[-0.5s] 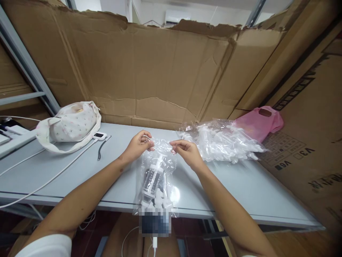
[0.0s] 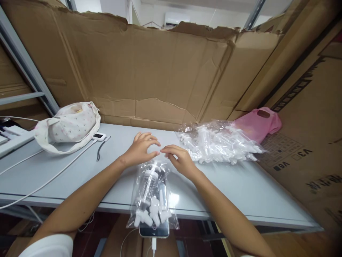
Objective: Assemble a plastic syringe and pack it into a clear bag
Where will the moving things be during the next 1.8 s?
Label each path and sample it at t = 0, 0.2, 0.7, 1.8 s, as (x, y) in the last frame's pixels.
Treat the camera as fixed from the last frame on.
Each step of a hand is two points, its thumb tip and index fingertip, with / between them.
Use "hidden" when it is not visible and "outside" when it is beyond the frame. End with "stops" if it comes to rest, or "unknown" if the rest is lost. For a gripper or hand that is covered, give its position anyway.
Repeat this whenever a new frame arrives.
clear plastic bag with syringe and white parts: (152, 191) (154, 191) (160, 183) (158, 161)
left hand: (158, 153)/(161, 149) (161, 153)/(162, 157) (156, 146)/(154, 148) (150, 134)/(149, 136)
right hand: (169, 153)/(159, 154) (165, 154)/(161, 148) (172, 144)/(169, 148) (164, 153)/(166, 156)

